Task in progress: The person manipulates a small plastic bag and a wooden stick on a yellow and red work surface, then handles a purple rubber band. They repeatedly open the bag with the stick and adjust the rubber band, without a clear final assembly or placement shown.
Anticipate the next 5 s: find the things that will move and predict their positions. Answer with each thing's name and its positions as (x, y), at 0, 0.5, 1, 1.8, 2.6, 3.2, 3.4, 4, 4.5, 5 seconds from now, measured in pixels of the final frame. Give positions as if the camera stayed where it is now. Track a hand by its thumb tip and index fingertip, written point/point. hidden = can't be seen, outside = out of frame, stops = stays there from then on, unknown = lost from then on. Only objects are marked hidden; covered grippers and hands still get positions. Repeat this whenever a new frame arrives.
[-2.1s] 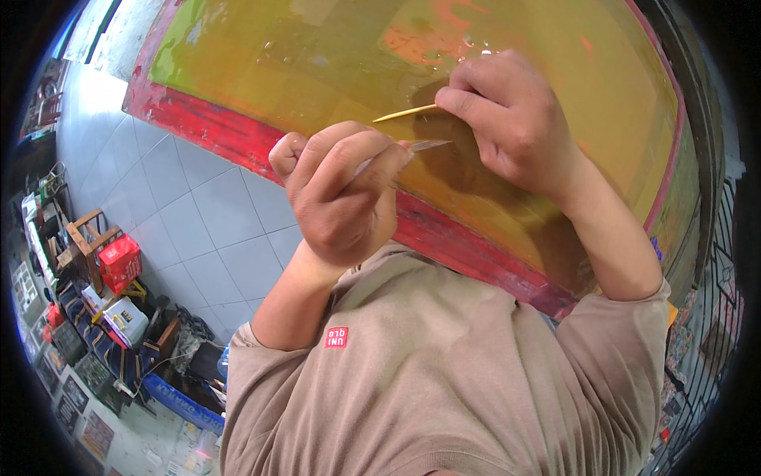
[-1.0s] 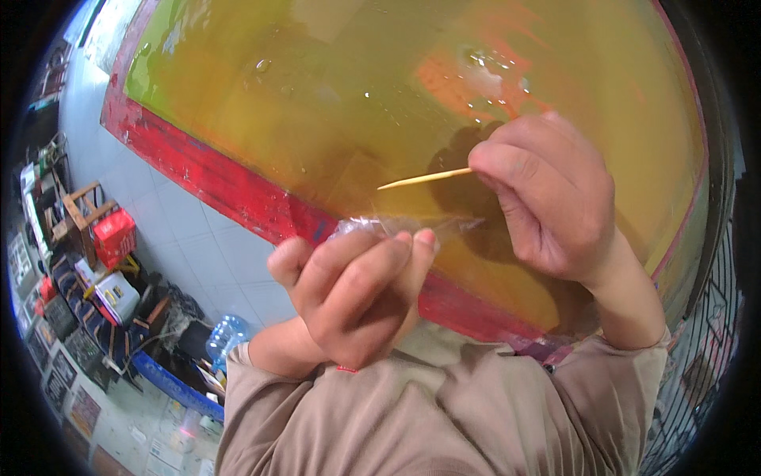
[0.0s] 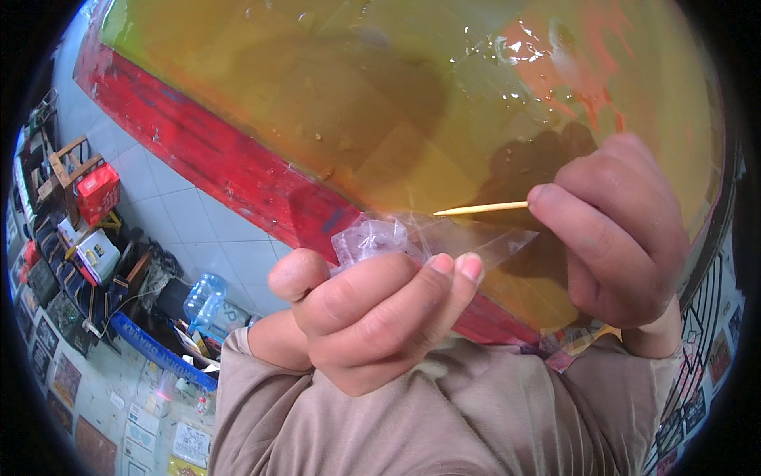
thin wooden stick: (483, 208) (512, 199) (446, 210) (504, 227) (632, 331) (650, 375) (650, 375) (650, 375) hidden hidden
crumpled clear plastic: (404, 239) (414, 239) (401, 239) (364, 240) (472, 268) (464, 314) (457, 323) stops
purple elastic cord bundle: (640, 311) (640, 311) (640, 311) (640, 311) (640, 311) (640, 311) (642, 305) (695, 340) (642, 464) (608, 433)
left hand: (446, 269)/(461, 269) (448, 272)/(459, 275) (444, 271)/(459, 276) (430, 256)/(424, 296) (420, 211)/(412, 188) (288, 259)/(186, 174) (256, 262)/(181, 196) (465, 405)/(409, 417) (595, 428)/(664, 301) outside/(548, 399)
right hand: (554, 223)/(543, 190) (575, 215)/(573, 190) (526, 227)/(503, 201) (572, 252)/(567, 224) (618, 343)/(625, 339) (630, 314)/(638, 317) (636, 292)/(646, 288) (696, 320)/(705, 316) unknown

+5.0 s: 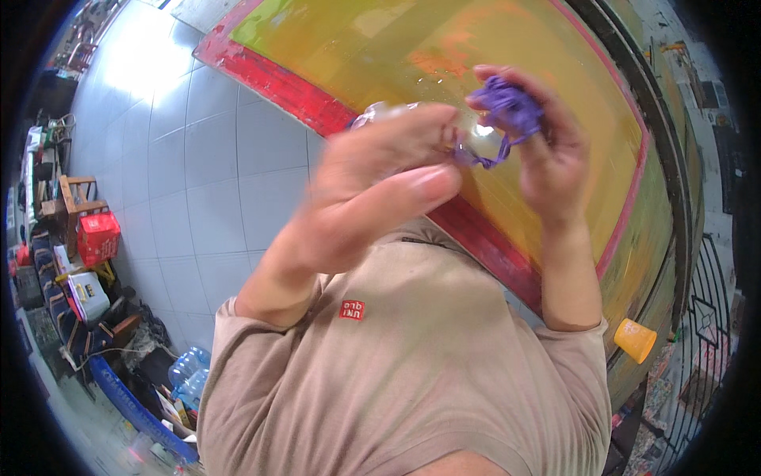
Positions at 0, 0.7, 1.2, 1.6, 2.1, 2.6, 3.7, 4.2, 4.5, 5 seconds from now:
crumpled clear plastic: (380, 113) (380, 113) (380, 113) (380, 113) (397, 113) (393, 125) (397, 133) (394, 128) (392, 128) (388, 132)
purple elastic cord bundle: (505, 109) (416, 59) (371, 84) (311, 58) (332, 95) (346, 101) (367, 132) (370, 106) (414, 103) (427, 89)
left hand: (432, 158)/(442, 103) (404, 183)/(403, 147) (309, 52)/(386, 40) (291, 53)/(317, 16) (328, 110)/(347, 71) (333, 119)/(347, 78) (352, 136)/(374, 114) (357, 107)/(378, 83) (394, 97)/(427, 102) (415, 91)/(440, 90)
right hand: (501, 118)/(500, 65) (394, 74)/(388, 44) (362, 75)/outside (458, 142)/(469, 90) (386, 137)/(388, 99) (401, 134)/(392, 125) (396, 131)/(400, 126) (401, 135)/(399, 127) (410, 141)/(400, 136) (405, 145)/(399, 142)

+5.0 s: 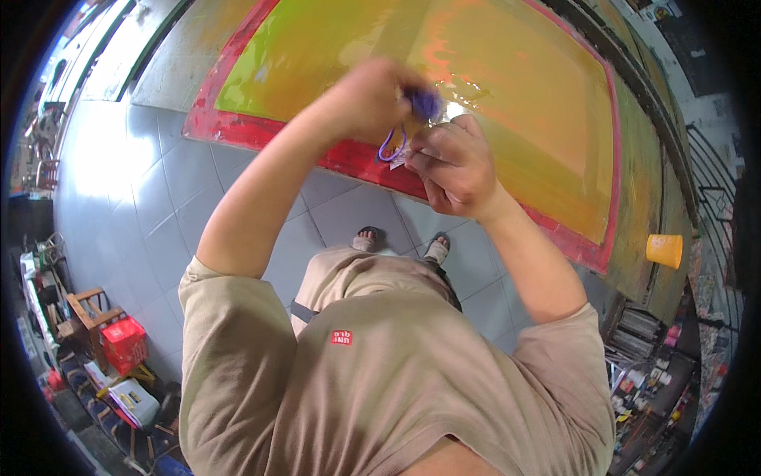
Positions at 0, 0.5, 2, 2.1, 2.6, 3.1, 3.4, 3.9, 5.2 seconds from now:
thin wooden stick: hidden hidden (647, 191) (647, 191) (647, 191) (638, 173) (658, 175) (626, 182) (408, 184)
crumpled clear plastic: (401, 157) (400, 155) (457, 148) (457, 148) (457, 148) (457, 148) (457, 148) (423, 127) (421, 130)
purple elastic cord bundle: (420, 105) (353, 51) (641, 241) (644, 241) (640, 220) (640, 220) (640, 220) (640, 220) hidden
left hand: (407, 110)/(428, 101) (336, 52)/(346, 38) (554, 233)/(567, 173) (566, 215)/(572, 162) (571, 210)/(574, 174) (451, 227)/(425, 212) (410, 129)/(373, 93) (369, 125)/(407, 104) (404, 142)/(420, 142)
right hand: (418, 163)/(414, 163) (418, 166)/(407, 162) (648, 227)/(644, 214) (649, 225)/(647, 215) (619, 187)/(621, 185) (627, 175)/(625, 172) (646, 173)/(642, 168) (621, 205)/(620, 192) (386, 221)/(397, 213)

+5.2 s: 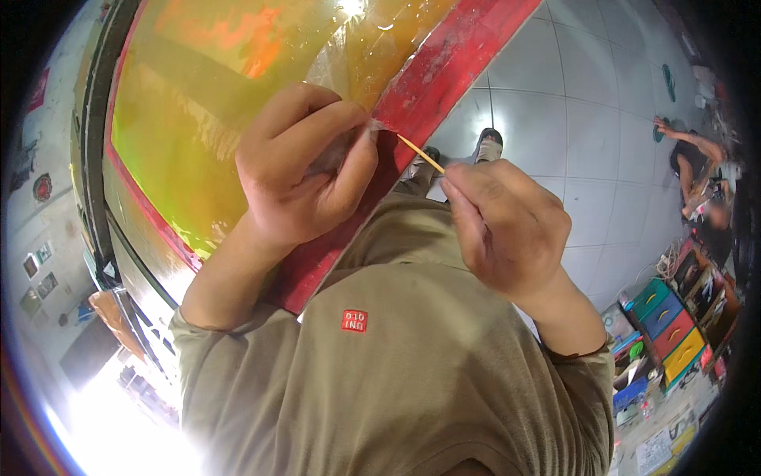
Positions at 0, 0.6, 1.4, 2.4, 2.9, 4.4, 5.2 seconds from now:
thin wooden stick: (422, 155) (440, 119) (431, 130) (444, 127) (458, 133) (445, 123) (450, 112)
crumpled clear plastic: (345, 133) (363, 76) (363, 68) (378, 111) (380, 120) (399, 104) (413, 97)
left hand: (362, 131)/(366, 112) (372, 111)/(374, 95) (372, 110)/(391, 84) (393, 98)/(403, 88) (406, 102)/(417, 92) (398, 92)/(413, 83) (390, 100)/(406, 90)
right hand: (458, 185)/(454, 176) (466, 155)/(461, 145) (451, 162)/(442, 143) (442, 138)/(441, 129) (457, 142)/(455, 126) (450, 131)/(445, 118) (453, 131)/(457, 125)

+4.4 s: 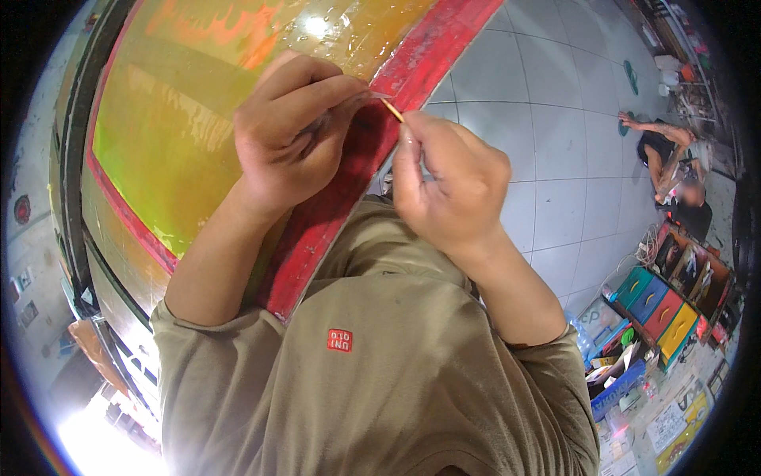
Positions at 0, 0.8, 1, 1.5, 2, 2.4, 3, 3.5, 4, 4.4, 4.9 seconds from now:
thin wooden stick: (394, 111) (404, 110) (394, 110) (412, 111) (402, 109) (408, 105) (418, 102) (457, 89) (411, 102) (358, 127) (355, 111)
crumpled clear plastic: (351, 105) (366, 99) (368, 96) (367, 97) (365, 97) (368, 94) (308, 83) (349, 71) (351, 85) (360, 65) (369, 62)
left hand: (352, 98)/(365, 86) (345, 107)/(359, 93) (348, 104)/(362, 89) (346, 104)/(360, 90) (344, 102)/(358, 88) (344, 100)/(360, 83) (329, 91)/(326, 57) (308, 73)/(327, 70) (316, 92)/(315, 72) (350, 75)/(355, 70) (356, 67)/(362, 73)
right hand: (408, 134)/(401, 119) (411, 133)/(414, 126) (407, 137)/(410, 130) (421, 135)/(420, 124) (418, 129)/(410, 112) (420, 129)/(415, 114) (436, 119)/(437, 110) (471, 107)/(465, 98) (425, 117)/(419, 110) (385, 131)/(384, 123) (370, 128)/(376, 130)

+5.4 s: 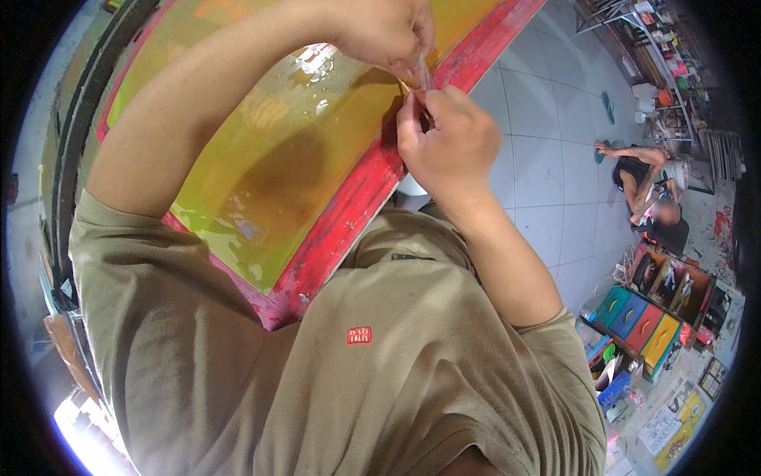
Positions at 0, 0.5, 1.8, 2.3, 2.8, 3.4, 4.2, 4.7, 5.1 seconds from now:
thin wooden stick: (407, 88) (422, 97) (506, 78) (544, 37) outside outside (377, 23) (391, 63) (396, 68)
crumpled clear plastic: (420, 69) (424, 73) (381, 71) (345, 132) (370, 121) (390, 79) (403, 65) (412, 59) (416, 62)
left hand: (410, 74)/(405, 78) (410, 74)/(404, 79) (379, 90)/(361, 61) (357, 191)/(310, 153) (364, 132)/(339, 108) (403, 89)/(387, 87) (405, 90)/(400, 72) (425, 89)/(415, 68) (423, 90)/(418, 75)
right hand: (407, 104)/(418, 114) (425, 114)/(430, 125) (511, 94)/(511, 93) (554, 49)/(551, 46) (524, 4)/(516, 1) outside (383, 6)/(376, 9) (379, 36)/(373, 45) (385, 42)/(381, 49)

